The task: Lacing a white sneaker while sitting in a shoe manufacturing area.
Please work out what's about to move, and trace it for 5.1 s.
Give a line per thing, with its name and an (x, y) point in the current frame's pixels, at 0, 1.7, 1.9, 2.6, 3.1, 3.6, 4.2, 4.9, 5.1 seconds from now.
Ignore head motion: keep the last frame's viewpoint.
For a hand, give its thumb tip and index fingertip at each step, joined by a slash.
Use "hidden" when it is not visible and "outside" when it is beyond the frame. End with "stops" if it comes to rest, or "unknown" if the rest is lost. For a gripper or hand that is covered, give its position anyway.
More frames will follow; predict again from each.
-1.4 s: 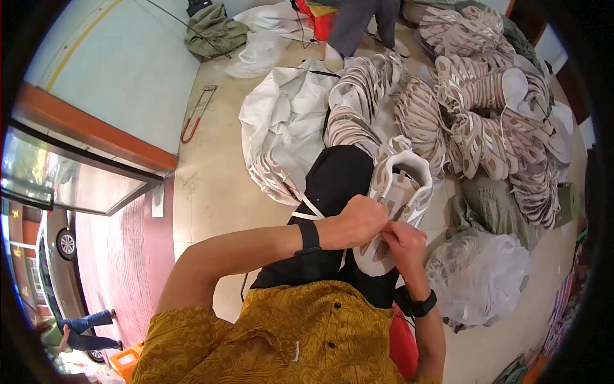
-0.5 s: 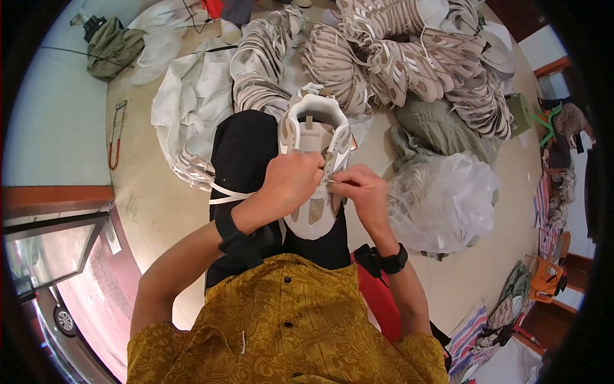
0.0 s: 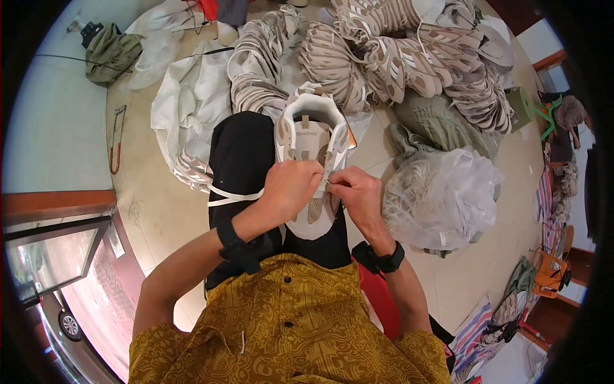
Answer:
white and beige sneaker upper: (311, 165) (313, 167) (316, 169) (306, 170) (299, 169) (302, 163) (309, 161) (314, 159) (314, 159)
white flat shoelace: (323, 185) (338, 178) (337, 181) (305, 187) (289, 185) (298, 164) (307, 169) (313, 167) (312, 168)
left hand: (316, 175)/(315, 173) (330, 181)/(328, 184) (331, 183)/(326, 185) (290, 175)/(288, 181) (234, 185)/(247, 195) (276, 155)/(287, 164) (204, 144)/(201, 146) (129, 173)/(127, 171) (203, 176)/(200, 159)
right hand: (332, 186)/(333, 181) (345, 178)/(347, 176) (339, 186)/(346, 178) (328, 185)/(332, 168) (332, 186)/(326, 162) (290, 201)/(287, 180) (360, 161)/(351, 171) (456, 146)/(454, 144) (440, 135)/(441, 125)

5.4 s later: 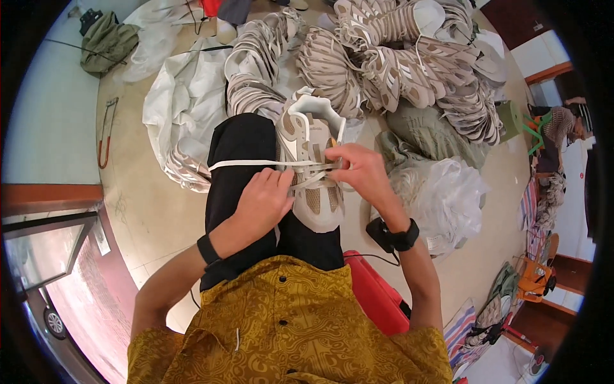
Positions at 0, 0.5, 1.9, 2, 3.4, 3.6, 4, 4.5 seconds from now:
left hand: (289, 199)/(293, 176) (287, 185)/(289, 178) (292, 157)/(292, 152) (291, 156)/(291, 152) (273, 168)/(283, 160) (283, 197)/(293, 189) (286, 189)/(293, 183) (281, 170)/(284, 165)
right hand: (338, 170)/(332, 152) (335, 168)/(330, 156) (342, 166)/(341, 157) (345, 166)/(344, 158) (325, 172)/(319, 161) (323, 171)/(318, 163) (329, 169)/(323, 160) (344, 171)/(338, 158)

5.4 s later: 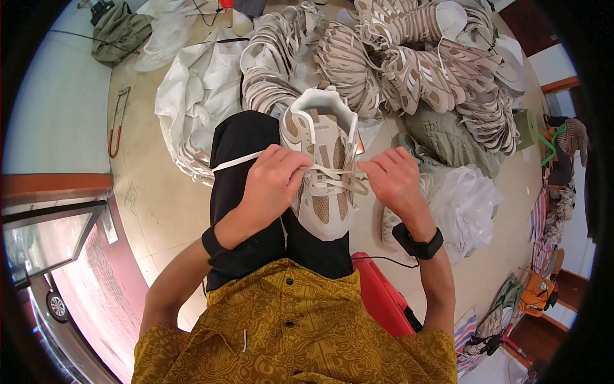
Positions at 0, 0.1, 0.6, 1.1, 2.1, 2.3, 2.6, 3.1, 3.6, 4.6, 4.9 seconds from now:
white and beige sneaker upper: (321, 164) (323, 164) (321, 164) (321, 165) (309, 172) (314, 171) (312, 172) (315, 171) (310, 172) (319, 164) (319, 164)
white flat shoelace: (328, 176) (329, 176) (330, 177) (327, 178) (305, 179) (310, 179) (309, 179) (312, 178) (306, 180) (318, 175) (319, 175)
left hand: (300, 170)/(305, 162) (301, 171)/(307, 162) (302, 173)/(310, 161) (292, 167)/(301, 146) (241, 144)/(243, 138) (237, 143)/(239, 139) (237, 145)/(239, 141) (243, 146)/(244, 142) (230, 149)/(231, 144) (281, 176)/(280, 159) (287, 179)/(290, 162)
right hand: (371, 174)/(365, 166) (374, 172)/(369, 164) (399, 167)/(396, 162) (367, 190)/(367, 159) (366, 187)/(358, 147) (358, 188)/(359, 149) (347, 187)/(346, 156) (346, 198)/(344, 196) (342, 191)/(342, 184) (347, 182)/(353, 177) (361, 172)/(357, 166)

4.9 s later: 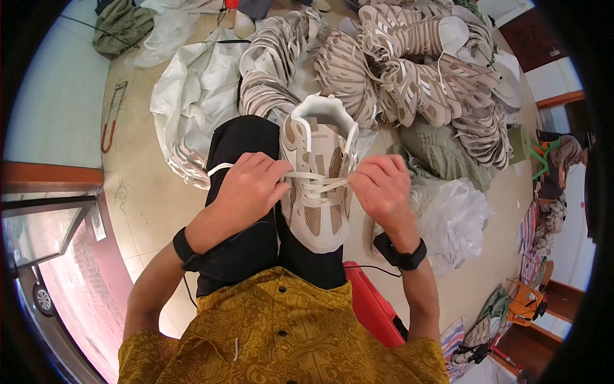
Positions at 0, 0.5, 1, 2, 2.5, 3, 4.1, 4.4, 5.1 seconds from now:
white flat shoelace: (318, 184) (327, 186) (324, 185) (306, 185) (303, 185) (304, 184) (321, 181) stops
left hand: (284, 187)/(289, 170) (314, 186)/(315, 178) (299, 179)/(307, 166) (248, 144)/(254, 137) (219, 132)/(225, 126) (207, 134)/(214, 126) (273, 163)/(274, 156) (257, 155)/(257, 154) (103, 143)/(115, 182)
right hand: (359, 183)/(356, 178) (351, 181)/(351, 174) (356, 188)/(357, 181) (329, 189)/(332, 184) (328, 191)/(329, 182) (340, 188)/(342, 176) (368, 160)/(362, 152) (365, 166)/(361, 154) (390, 178)/(390, 170)

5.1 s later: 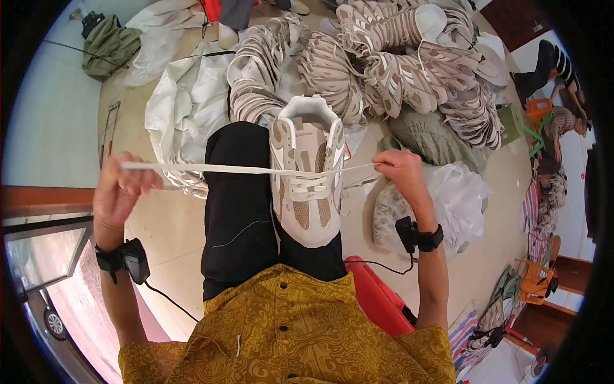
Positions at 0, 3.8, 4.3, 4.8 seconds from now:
white and beige sneaker upper: (307, 171) (283, 166) (302, 169) (301, 173)
white flat shoelace: (306, 177) (279, 175) (304, 177) (295, 177)
right hand: (379, 167)/(378, 159) (517, 231)/(519, 228) (474, 171)/(472, 163) (315, 179)/(308, 160)

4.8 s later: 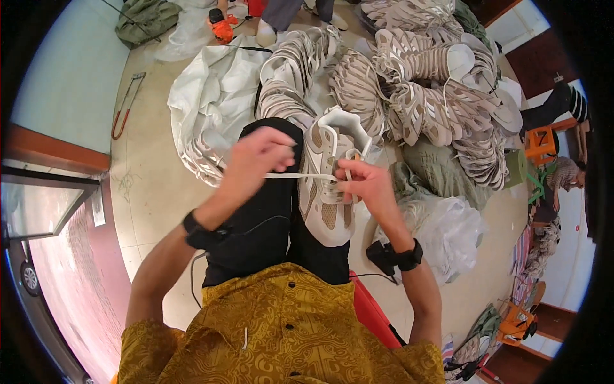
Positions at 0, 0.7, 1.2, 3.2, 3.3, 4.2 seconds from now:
white flat shoelace: (326, 180) (318, 190) (319, 191) (321, 201) (322, 202) (337, 203)
left hand: (284, 148)/(287, 144) (302, 177)/(304, 174) (306, 188)/(310, 183) (310, 185)/(303, 184) (309, 185)/(303, 185) (334, 187)/(330, 185)
right hand: (342, 186)/(339, 167) (328, 202)/(323, 179) (325, 206)/(321, 181) (347, 199)/(348, 190) (346, 199)/(346, 190) (349, 198)/(355, 200)

